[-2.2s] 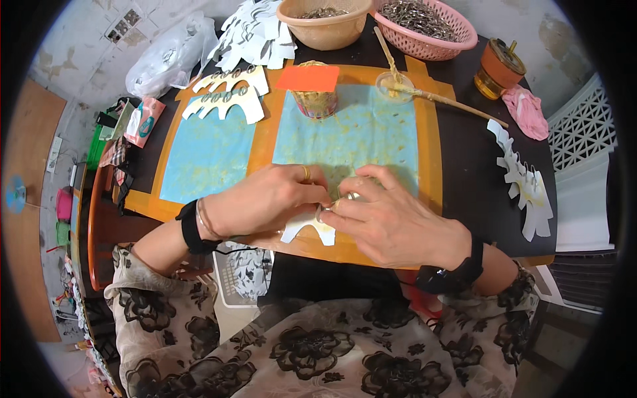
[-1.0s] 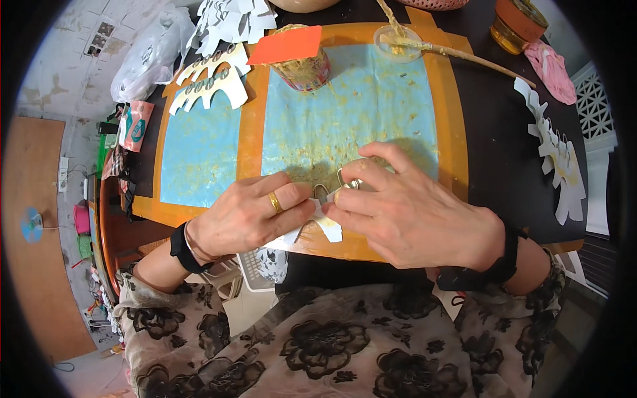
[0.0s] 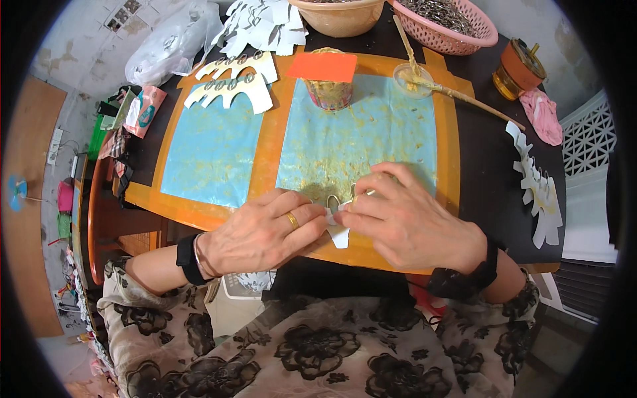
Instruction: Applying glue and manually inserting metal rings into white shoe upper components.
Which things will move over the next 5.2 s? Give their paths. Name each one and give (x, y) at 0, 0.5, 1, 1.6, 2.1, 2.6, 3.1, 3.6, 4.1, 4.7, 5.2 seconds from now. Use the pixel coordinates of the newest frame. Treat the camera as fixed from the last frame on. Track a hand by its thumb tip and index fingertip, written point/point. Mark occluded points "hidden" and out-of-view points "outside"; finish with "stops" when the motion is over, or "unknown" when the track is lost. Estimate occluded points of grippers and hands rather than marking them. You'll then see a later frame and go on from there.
white shoe upper piece with metal rings: (330, 221) (335, 220) (340, 224) (339, 231) (338, 227) (335, 225) (335, 224) (332, 216) (330, 212) (316, 166) (329, 171)
left hand: (307, 244)/(323, 223) (321, 237)/(332, 215) (330, 223)/(334, 212) (323, 229)/(327, 222) (342, 261)/(330, 229) (340, 265)/(335, 235) (347, 266)/(342, 238) (345, 262)/(343, 231) (340, 260)/(337, 228) (343, 178)/(327, 149) (325, 169)/(341, 171)
right hand: (370, 228)/(350, 219) (358, 218)/(351, 207) (355, 219)/(352, 212) (357, 228)/(355, 225) (369, 240)/(357, 224) (374, 242)/(360, 227) (369, 236)/(364, 224) (357, 220)/(346, 195) (352, 204)/(350, 192) (350, 182)/(357, 158) (351, 193)/(357, 183)

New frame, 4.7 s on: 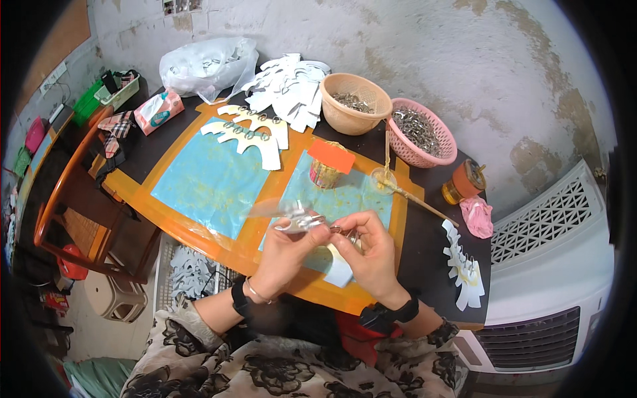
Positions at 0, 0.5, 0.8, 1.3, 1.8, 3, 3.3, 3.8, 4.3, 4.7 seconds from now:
white shoe upper piece with metal rings: (309, 223) (315, 230) (311, 226) (324, 214) (316, 216) (299, 244) stops
left hand: (326, 236)/(318, 214) (317, 226)/(324, 231) (300, 204)/(316, 216) (334, 246)/(331, 229) (335, 250)/(332, 225) (296, 274)/(290, 244) (321, 264)/(326, 241) (319, 262)/(324, 250) (321, 263)/(324, 259) (319, 262)/(322, 255)
right hand: (330, 239)/(339, 225) (326, 248)/(331, 243) (322, 237)/(321, 238) (338, 224)/(345, 225) (334, 230)/(338, 227) (327, 255)/(330, 251) (330, 255)/(334, 251) (334, 259)/(336, 256) (340, 256)/(338, 250) (338, 264)/(330, 254)

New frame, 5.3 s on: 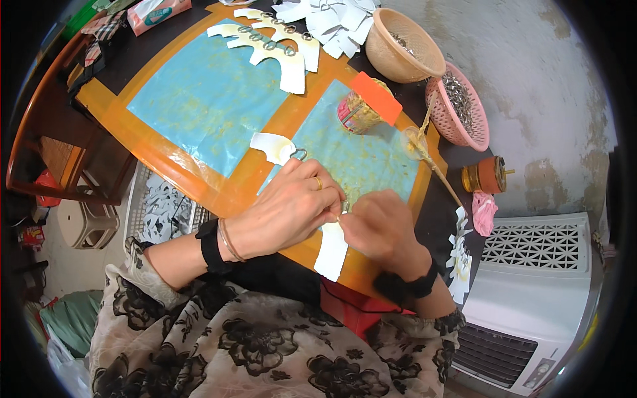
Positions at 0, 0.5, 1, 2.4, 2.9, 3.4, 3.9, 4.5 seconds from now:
white shoe upper piece with metal rings: (311, 191) (310, 190) (308, 190) (305, 193) (311, 195) (308, 198) (308, 189) (308, 206)
left hand: (331, 219)/(329, 214) (334, 218)/(330, 214) (332, 220)/(330, 213) (324, 223)/(328, 218) (314, 219)/(328, 215) (317, 207)/(324, 202) (305, 219)/(323, 213) (315, 212)/(326, 209)
right hand: (351, 225)/(349, 223) (351, 227)/(348, 219) (349, 219)/(346, 210) (350, 231)/(346, 217) (343, 234)/(339, 221) (341, 237)/(336, 228) (344, 236)/(337, 228) (349, 238)/(334, 222)

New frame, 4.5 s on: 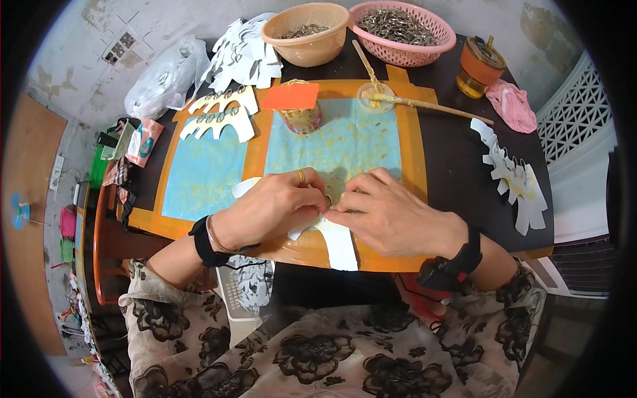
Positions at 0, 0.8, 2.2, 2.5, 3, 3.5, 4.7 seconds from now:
white shoe upper piece with metal rings: (303, 215) (301, 217) (298, 206) (299, 206) (296, 203) (295, 201) (300, 209)
left hand: (314, 216)/(322, 209) (294, 222)/(313, 213) (319, 230)/(328, 215) (329, 219)/(326, 212) (327, 221)/(325, 213) (326, 222)/(321, 213) (316, 235)/(323, 222)
right hand: (360, 223)/(334, 216) (356, 227)/(339, 219) (348, 214)/(344, 209) (347, 217)/(344, 210) (345, 214)/(345, 208) (341, 215)/(342, 209) (353, 222)/(347, 219)

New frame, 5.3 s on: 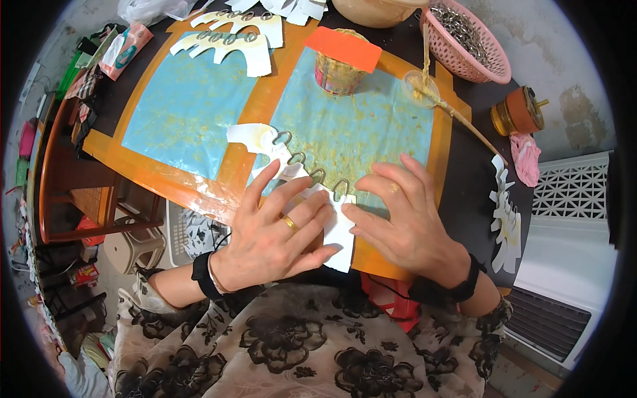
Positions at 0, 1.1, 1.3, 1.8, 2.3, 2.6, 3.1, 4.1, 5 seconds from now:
white shoe upper piece with metal rings: (301, 179) (305, 180) (305, 180) (306, 177) (306, 177) (307, 176) (311, 180) (322, 186) (305, 181)
left hand: (330, 246)/(325, 212) (338, 246)/(336, 221) (339, 244)/(337, 220) (342, 240)/(339, 221) (342, 241)/(340, 219) (341, 241)/(340, 219) (337, 245)/(339, 219) (332, 248)/(340, 218) (327, 245)/(338, 219)
right hand: (362, 226)/(360, 212) (372, 206)/(367, 200) (373, 200)/(363, 198) (370, 208)/(360, 204) (383, 211)/(368, 202) (378, 198)/(371, 178) (360, 204)/(366, 197) (365, 209)/(377, 200) (361, 199)/(360, 196)

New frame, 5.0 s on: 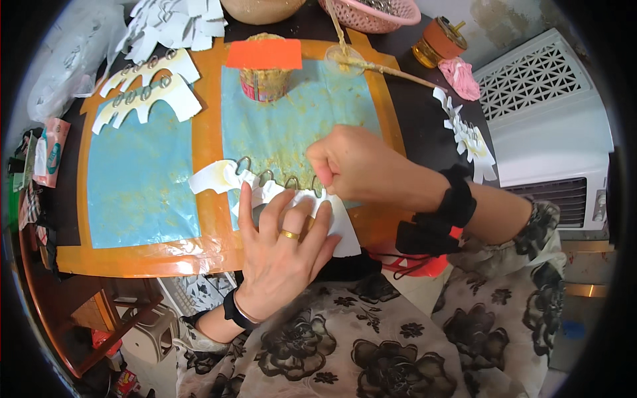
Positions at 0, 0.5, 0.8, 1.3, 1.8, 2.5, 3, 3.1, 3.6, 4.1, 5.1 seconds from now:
white shoe upper piece with metal rings: (279, 193) (273, 190) (275, 190) (279, 183) (269, 197) (279, 199) (280, 193) (286, 186) (309, 150) (323, 161) (292, 191)
left hand: (327, 239)/(326, 211) (328, 232)/(324, 206) (326, 234)/(323, 209) (327, 247)/(320, 227) (302, 221)/(290, 215) (313, 225)/(282, 225) (312, 223)/(280, 212) (312, 220)/(277, 206) (329, 250)/(261, 186) (302, 213)/(269, 170) (289, 206)/(279, 205)
right hand: (336, 184)/(334, 182) (328, 184)/(333, 172) (322, 191)/(324, 173) (316, 188)/(322, 175) (314, 214)/(314, 191) (314, 213)/(318, 210) (306, 206)/(313, 198) (307, 206)/(315, 185) (322, 181)/(349, 154) (329, 207)/(373, 188) (313, 218)/(326, 180)

